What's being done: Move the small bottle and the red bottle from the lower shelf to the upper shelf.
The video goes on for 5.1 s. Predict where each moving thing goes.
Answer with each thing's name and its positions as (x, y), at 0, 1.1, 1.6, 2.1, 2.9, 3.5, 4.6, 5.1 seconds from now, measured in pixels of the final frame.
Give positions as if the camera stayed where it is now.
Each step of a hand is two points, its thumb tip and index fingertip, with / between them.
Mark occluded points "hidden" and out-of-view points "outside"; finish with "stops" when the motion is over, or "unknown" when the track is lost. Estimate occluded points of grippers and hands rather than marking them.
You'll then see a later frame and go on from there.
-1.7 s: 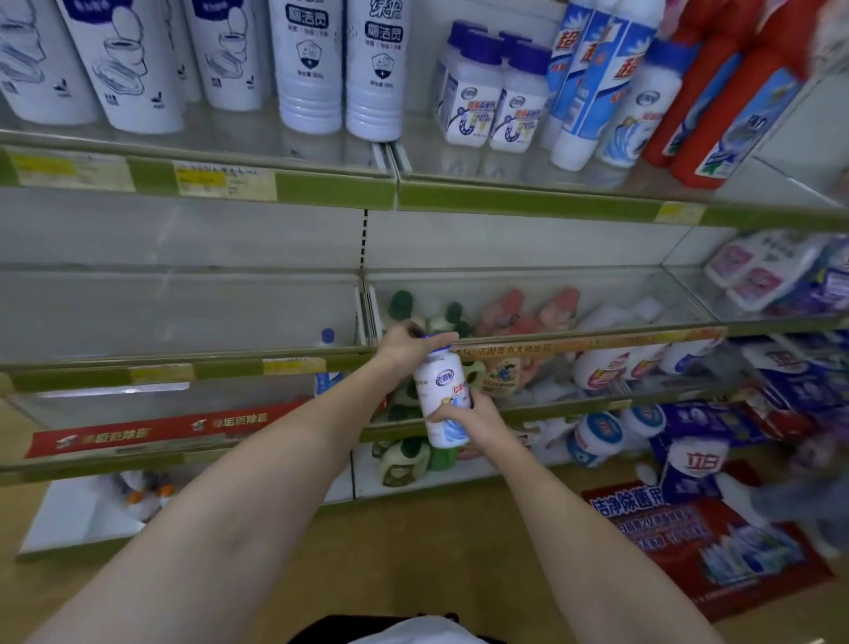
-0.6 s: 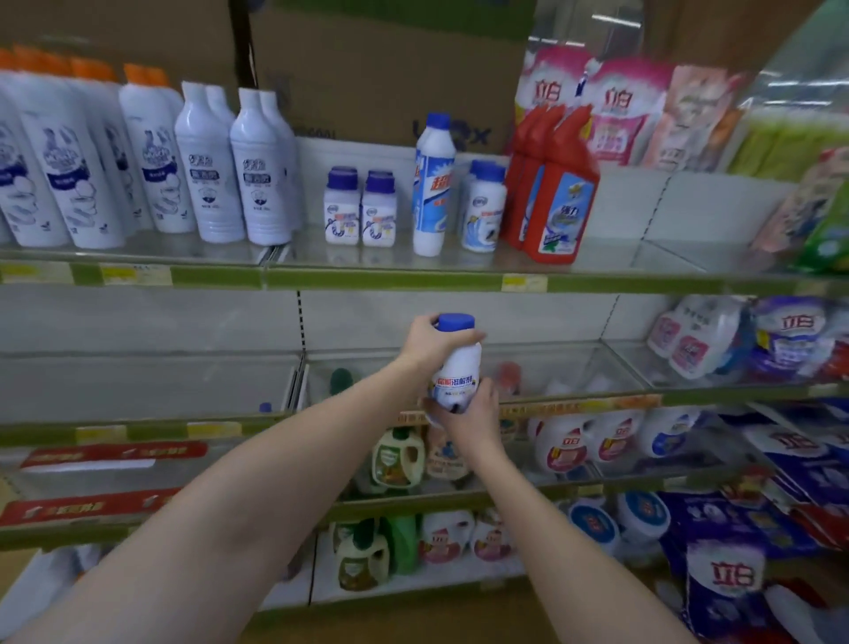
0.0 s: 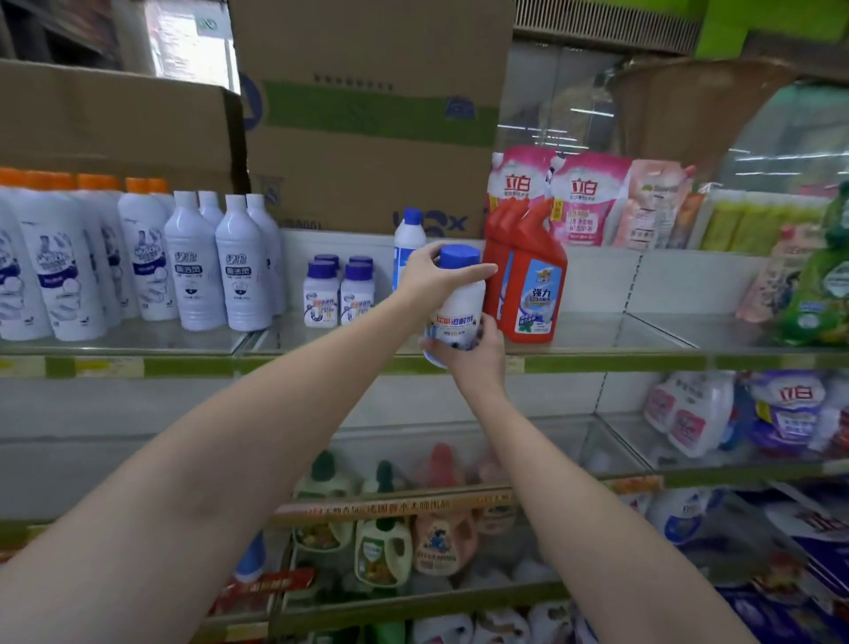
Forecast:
small white bottle with wide blue cap: (456, 307) (476, 303) stops
left hand: (493, 267)/(470, 261) (488, 274)/(471, 274) (452, 315)/(448, 317) (294, 337)/(295, 343) outside (8, 305)/outside (9, 311)/outside (10, 318)/outside
right hand: (419, 340)/(460, 319) (456, 331)/(483, 321) (465, 347)/(468, 342) (336, 346)/(339, 341) (63, 294)/(80, 285) (43, 309)/(97, 288) (54, 319)/(88, 305) (64, 320)/(95, 306)

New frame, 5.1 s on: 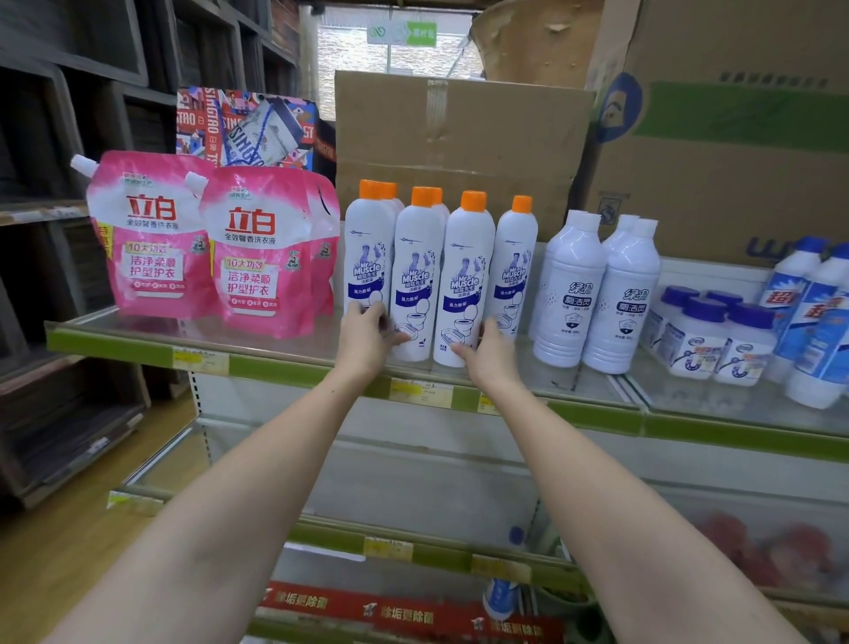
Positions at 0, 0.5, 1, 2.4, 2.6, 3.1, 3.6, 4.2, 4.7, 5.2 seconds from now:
left hand: (409, 337)/(385, 332) (385, 332)/(369, 330) (364, 334)/(355, 330) (442, 344)/(448, 352) (497, 348)/(498, 358) (567, 346)/(564, 334) (575, 341)/(562, 326) (577, 332)/(555, 295) (597, 297)/(563, 277) (599, 297)/(563, 279)
right hand: (455, 344)/(474, 331) (425, 342)/(427, 342) (419, 348)/(403, 348) (498, 361)/(482, 362) (545, 365)/(532, 363) (618, 357)/(615, 349) (619, 355)/(621, 350) (602, 344)/(636, 322) (611, 301)/(647, 289) (613, 302)/(650, 288)

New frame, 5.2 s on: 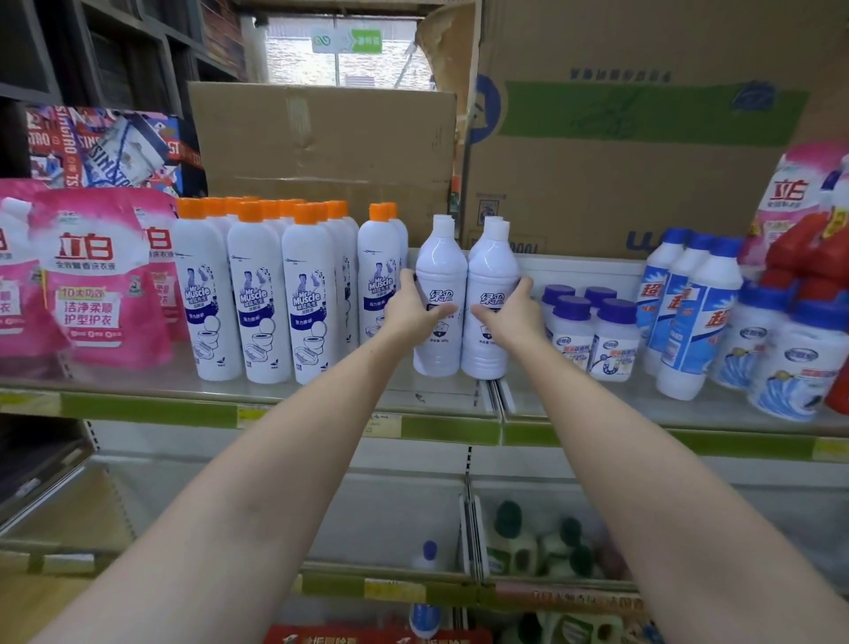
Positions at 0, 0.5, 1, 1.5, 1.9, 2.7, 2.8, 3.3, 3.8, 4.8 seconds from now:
left hand: (456, 304)/(423, 287) (450, 313)/(440, 321) (534, 344)/(532, 347) (572, 363)/(560, 343) (578, 353)/(558, 324) (573, 342)/(568, 323) (586, 343)/(581, 332) (685, 364)/(675, 352) (658, 330)/(647, 311) (678, 263)/(675, 253)
right hand: (475, 307)/(514, 290) (503, 333)/(518, 329) (583, 360)/(588, 352) (624, 373)/(643, 345) (608, 355)/(638, 328) (631, 360)/(645, 343) (648, 357)/(656, 346) (721, 380)/(724, 375) (721, 343)/(715, 325) (717, 272)/(709, 261)

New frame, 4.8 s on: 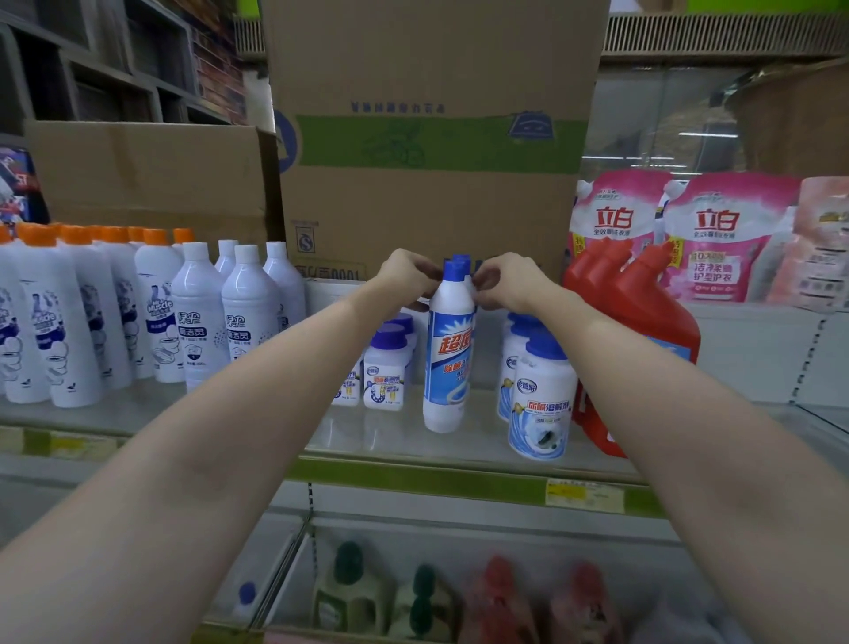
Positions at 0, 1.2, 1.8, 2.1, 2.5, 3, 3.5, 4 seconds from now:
left hand: (436, 289)/(442, 278) (439, 286)/(445, 276) (427, 310)/(425, 315) (484, 340)/(485, 341) (543, 382)/(524, 366) (540, 380)/(520, 360) (563, 360)/(555, 360) (632, 373)/(616, 365)
right hand: (472, 298)/(474, 288) (473, 305)/(472, 289) (516, 322)/(510, 318) (528, 329)/(544, 326) (520, 329)/(540, 329) (526, 325)/(543, 329) (627, 368)/(610, 362) (661, 366)/(696, 345)

